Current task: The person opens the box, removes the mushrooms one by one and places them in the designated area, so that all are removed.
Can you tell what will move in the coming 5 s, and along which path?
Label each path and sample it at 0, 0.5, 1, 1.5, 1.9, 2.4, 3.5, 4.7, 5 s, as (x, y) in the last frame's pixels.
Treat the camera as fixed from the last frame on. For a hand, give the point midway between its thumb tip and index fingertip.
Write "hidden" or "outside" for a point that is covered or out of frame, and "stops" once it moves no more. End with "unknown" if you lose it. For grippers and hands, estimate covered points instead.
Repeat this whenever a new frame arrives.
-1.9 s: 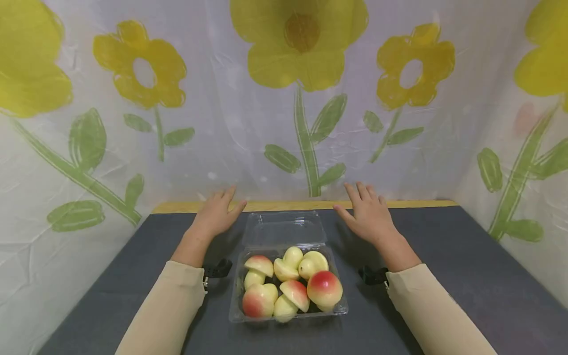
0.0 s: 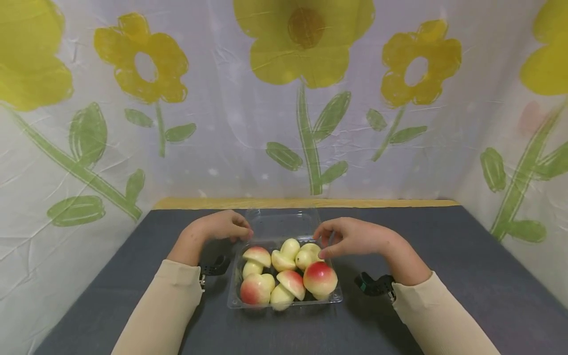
red-capped toy mushroom: (320, 280) (320, 280) (311, 277) (315, 269) (321, 258) (332, 242) (344, 235) (341, 244) (340, 244)
right hand: (311, 249) (313, 269) (308, 276) (313, 266) (317, 252) (327, 236) (339, 227) (336, 233) (337, 234)

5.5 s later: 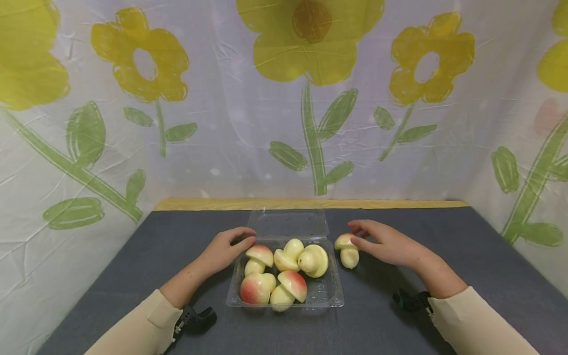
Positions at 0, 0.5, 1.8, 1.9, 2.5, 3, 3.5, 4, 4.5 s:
red-capped toy mushroom: (313, 260) (313, 260) (313, 261) (313, 261) (313, 266) (313, 272) (314, 272) (315, 268) (318, 267)
right hand: (343, 232) (335, 232) (311, 264) (311, 265) (311, 266) (309, 269) (309, 270) (311, 263) (314, 262)

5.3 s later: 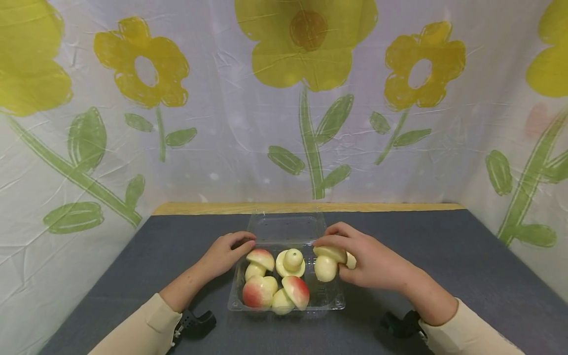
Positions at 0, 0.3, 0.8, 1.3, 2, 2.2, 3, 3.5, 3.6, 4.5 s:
red-capped toy mushroom: (328, 262) (337, 259) (350, 254) (362, 245) (377, 240) (378, 242) (375, 253) stops
right hand: (322, 256) (330, 252) (342, 246) (358, 238) (371, 235) (371, 237) (367, 245) (365, 247) (365, 246) (363, 239)

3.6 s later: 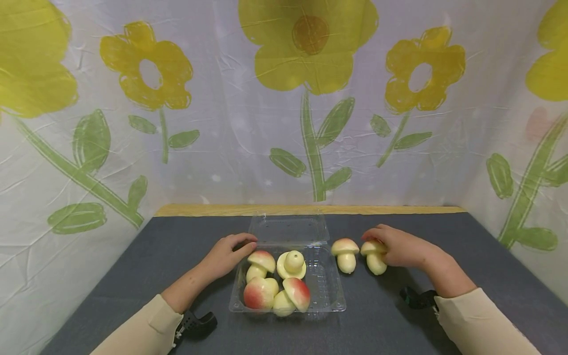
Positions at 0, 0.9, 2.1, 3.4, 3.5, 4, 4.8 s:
right hand: (366, 248) (364, 241) (312, 260) (290, 292) (290, 289) (291, 291) (295, 285)

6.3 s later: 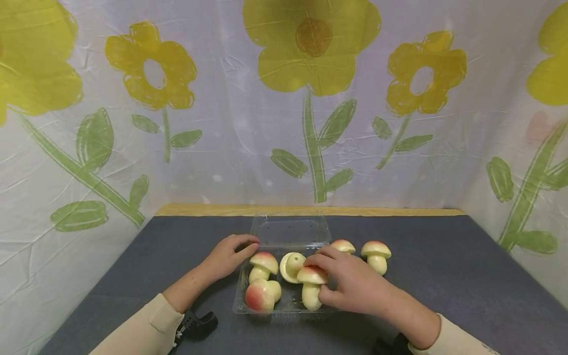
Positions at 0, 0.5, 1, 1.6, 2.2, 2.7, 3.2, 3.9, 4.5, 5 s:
red-capped toy mushroom: (311, 287) (319, 281) (328, 275) (340, 270) (353, 267) (367, 261) (379, 254) (398, 249) (406, 249) (409, 253)
right hand: (310, 277) (316, 272) (323, 266) (335, 263) (348, 259) (361, 256) (373, 249) (392, 242) (402, 244) (406, 246)

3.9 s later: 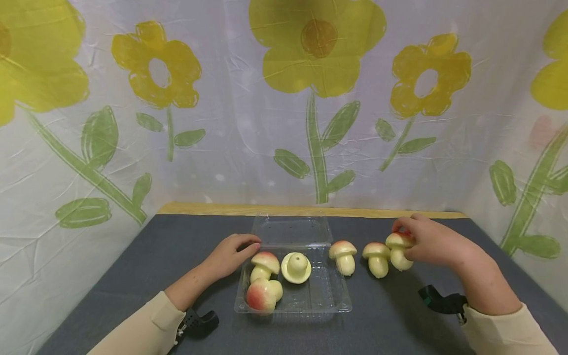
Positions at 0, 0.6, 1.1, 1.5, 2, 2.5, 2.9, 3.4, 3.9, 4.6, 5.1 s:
red-capped toy mushroom: (400, 250) (408, 251) (411, 255) (409, 259) (406, 262) stops
right hand: (394, 244) (404, 245) (408, 248) (404, 250) (400, 252) (400, 251) (395, 247) (373, 245) (358, 240) (340, 242) (327, 250)

